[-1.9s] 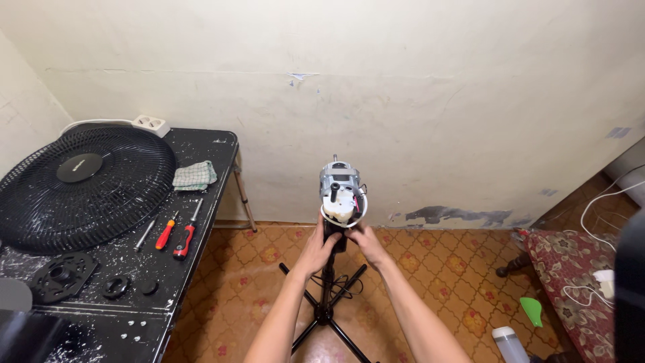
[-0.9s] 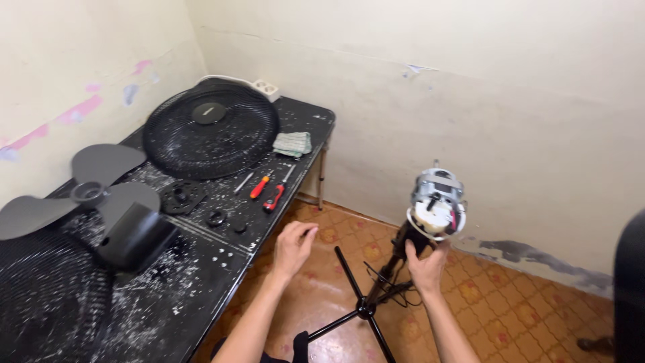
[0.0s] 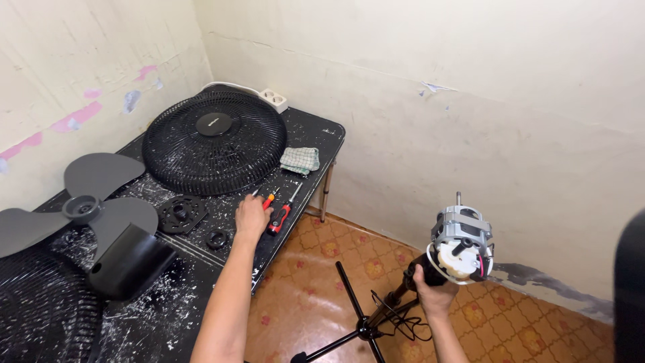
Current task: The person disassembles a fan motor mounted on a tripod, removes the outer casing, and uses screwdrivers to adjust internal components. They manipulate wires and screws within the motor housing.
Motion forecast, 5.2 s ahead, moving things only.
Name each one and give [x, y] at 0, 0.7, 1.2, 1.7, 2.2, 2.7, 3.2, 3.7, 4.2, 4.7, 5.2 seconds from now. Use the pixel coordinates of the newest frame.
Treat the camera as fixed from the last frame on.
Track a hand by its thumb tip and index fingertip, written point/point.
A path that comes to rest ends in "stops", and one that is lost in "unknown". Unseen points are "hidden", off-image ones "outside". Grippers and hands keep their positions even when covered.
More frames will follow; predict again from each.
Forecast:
small red and orange screwdriver: [268, 202] [320, 199] [419, 296] [469, 346] [483, 342] [486, 333] [487, 331] [501, 317] [529, 329] [491, 305] [497, 309]
silver fan motor with white gearbox: [462, 243] [458, 246] [464, 269] [464, 269] [457, 269] [457, 251] [477, 269] [497, 279] [491, 266] [497, 267] [499, 269]
left hand: [271, 209]/[263, 202] [323, 205]/[322, 194] [418, 305]/[420, 288] [448, 340]/[441, 325] [433, 300]/[442, 297] [438, 276]/[423, 273] [465, 301]/[454, 231] [487, 316]/[487, 243] [483, 297]/[489, 252] [488, 292]/[498, 251] [492, 299]/[502, 256]
right hand: [417, 267]/[435, 257] [412, 271]/[424, 262] [446, 312]/[463, 298] [483, 353]/[457, 350] [484, 353]/[471, 349] [482, 345]/[477, 342] [492, 341]/[475, 337] [505, 324]/[487, 318] [541, 338]/[534, 332] [496, 314]/[479, 309] [503, 314]/[485, 314]

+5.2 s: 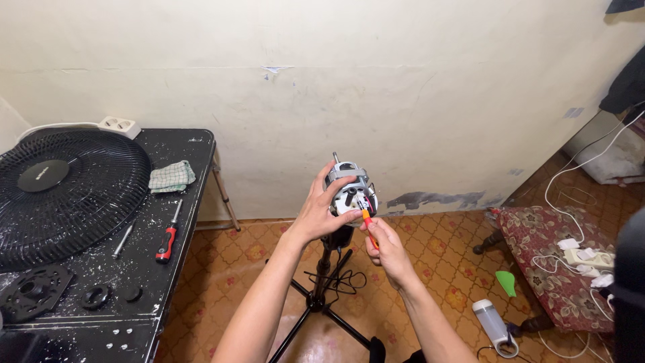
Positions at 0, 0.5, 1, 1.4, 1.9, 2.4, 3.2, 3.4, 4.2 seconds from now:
small red and orange screwdriver: [368, 222] [372, 219] [369, 215] [371, 215] [367, 211] [354, 220] [329, 235] [284, 233] [133, 228]
silver fan motor with white gearbox: [349, 189] [347, 189] [345, 190] [347, 191] [344, 189] [346, 185] [335, 196] stops
left hand: [359, 216]/[353, 178] [356, 223]/[353, 178] [358, 222]/[352, 180] [358, 225]/[353, 177] [357, 221]/[353, 179] [356, 218]/[351, 172] [331, 233]/[322, 222] [287, 226]/[280, 216] [144, 226]/[141, 223]
right hand: [373, 224]/[362, 231] [377, 218]/[364, 226] [369, 223]/[376, 216] [373, 212]/[366, 220] [364, 214]/[373, 214] [364, 224]/[367, 204] [330, 244]/[335, 219] [332, 241]/[336, 220] [347, 236]/[345, 220]

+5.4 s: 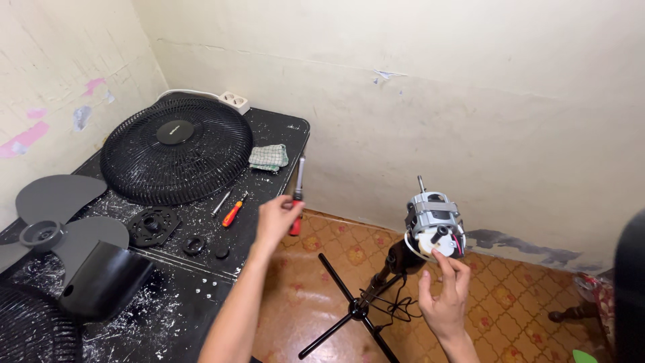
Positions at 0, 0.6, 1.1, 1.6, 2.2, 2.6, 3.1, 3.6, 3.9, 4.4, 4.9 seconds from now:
large red and black screwdriver: [298, 200] [445, 297] [474, 309] [465, 265] [455, 258] [456, 259] [462, 265] [467, 260] [469, 256] [473, 257] [462, 284]
silver fan motor with white gearbox: [435, 225] [435, 225] [442, 228] [444, 205] [439, 200] [438, 204] [442, 209] [441, 207] [441, 205] [437, 204] [445, 206]
left hand: [302, 204]/[296, 200] [443, 310]/[434, 283] [444, 266]/[451, 207] [445, 235]/[445, 183] [439, 228]/[438, 178] [439, 231]/[438, 181] [441, 242]/[442, 185] [441, 239]/[443, 187] [442, 238]/[442, 186] [437, 237]/[433, 180] [443, 245]/[427, 173]
right hand: [426, 274]/[436, 251] [448, 315]/[423, 296] [486, 323]/[457, 303] [478, 274]/[451, 263] [468, 267]/[443, 259] [470, 270]/[443, 260] [469, 274]/[451, 259] [459, 276]/[458, 243] [476, 277]/[458, 238] [470, 267]/[490, 246] [464, 297]/[461, 276]

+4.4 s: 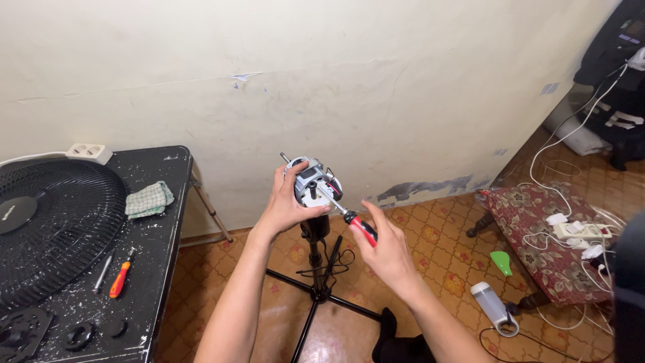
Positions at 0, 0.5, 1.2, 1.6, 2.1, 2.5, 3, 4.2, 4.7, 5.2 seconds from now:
large red and black screwdriver: [353, 219] [363, 243] [373, 239] [375, 237] [374, 236] [369, 237] [367, 236] [402, 227] [409, 221] [349, 249]
silver fan motor with white gearbox: [313, 182] [322, 181] [343, 180] [344, 180] [343, 179] [342, 178] [337, 180] [333, 202] [321, 189] [293, 178]
left hand: [327, 211]/[303, 160] [335, 216]/[296, 156] [356, 211]/[316, 161] [357, 208]/[318, 163] [356, 209]/[317, 161] [355, 210]/[316, 161] [350, 208]/[311, 162] [361, 231]/[315, 186] [341, 214]/[317, 172] [304, 208]/[293, 161]
right hand: [356, 228]/[366, 202] [368, 254]/[362, 236] [382, 249]/[375, 237] [384, 246]/[375, 234] [384, 245]/[375, 235] [375, 251]/[373, 230] [367, 247]/[365, 219] [409, 246]/[410, 230] [429, 236]/[423, 233] [357, 265]/[352, 238]

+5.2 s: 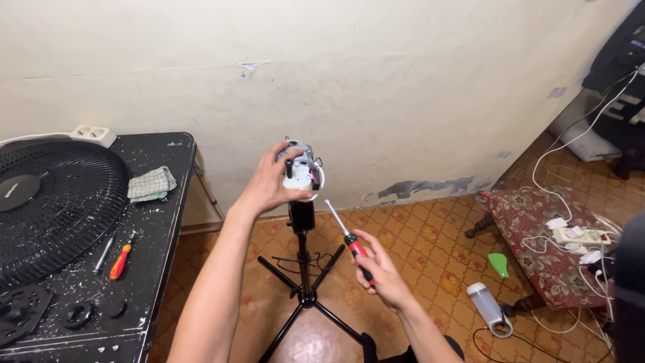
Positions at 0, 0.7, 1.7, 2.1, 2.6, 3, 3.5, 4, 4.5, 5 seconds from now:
large red and black screwdriver: [352, 242] [339, 197] [333, 227] [327, 216] [329, 215] [333, 213] [339, 218] [336, 214] [344, 212] [352, 232]
silver fan motor with white gearbox: [299, 168] [299, 151] [303, 165] [300, 161] [300, 161] [301, 163] [298, 167] [299, 167] [300, 168] [303, 173]
left hand: [309, 198]/[301, 151] [305, 175]/[311, 146] [318, 187]/[305, 163] [314, 185]/[304, 162] [316, 185]/[305, 162] [314, 187]/[302, 155] [302, 173]/[280, 144] [302, 178]/[280, 145] [302, 175]/[280, 142] [308, 182]/[283, 154]
right hand: [359, 258]/[355, 231] [338, 214]/[340, 189] [332, 239]/[330, 217] [329, 227]/[326, 207] [333, 227]/[328, 207] [342, 220]/[331, 207] [339, 228]/[334, 206] [336, 226]/[333, 204] [354, 233]/[335, 203] [354, 246]/[353, 222]

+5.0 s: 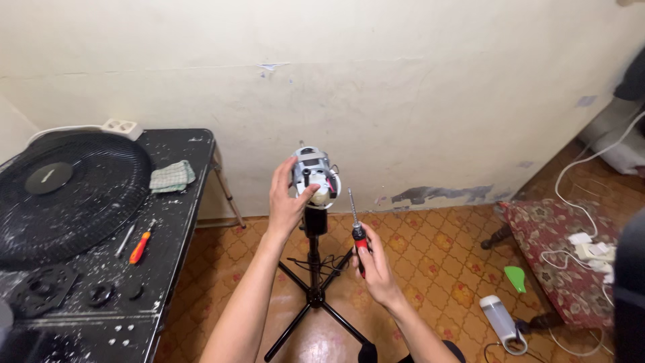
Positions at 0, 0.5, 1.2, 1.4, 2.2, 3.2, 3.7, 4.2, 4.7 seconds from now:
small red and orange screwdriver: [140, 246] [140, 246] [140, 246] [140, 246] [140, 246] [133, 243] [199, 206] [290, 240] [358, 253]
large red and black screwdriver: [359, 235] [311, 237] [198, 226] [166, 217] [160, 221] [159, 228] stops
silver fan motor with white gearbox: [313, 175] [318, 197] [318, 197] [321, 197] [318, 192] [319, 185] [319, 191] [323, 210] [317, 203]
left hand: [318, 185]/[294, 157] [312, 237]/[303, 224] [210, 227]/[201, 218] [180, 222]/[170, 216] [172, 226]/[160, 223] [138, 246]/[132, 244] [210, 209]/[198, 196] [299, 245]/[264, 209] [358, 262]/[331, 237]
right hand: [361, 249]/[361, 226] [314, 247]/[318, 221] [333, 241]/[343, 239] [327, 232]/[349, 216] [313, 219]/[317, 205] [313, 214]/[312, 202] [309, 218]/[313, 206] [341, 251]/[351, 223] [377, 246]/[361, 248]

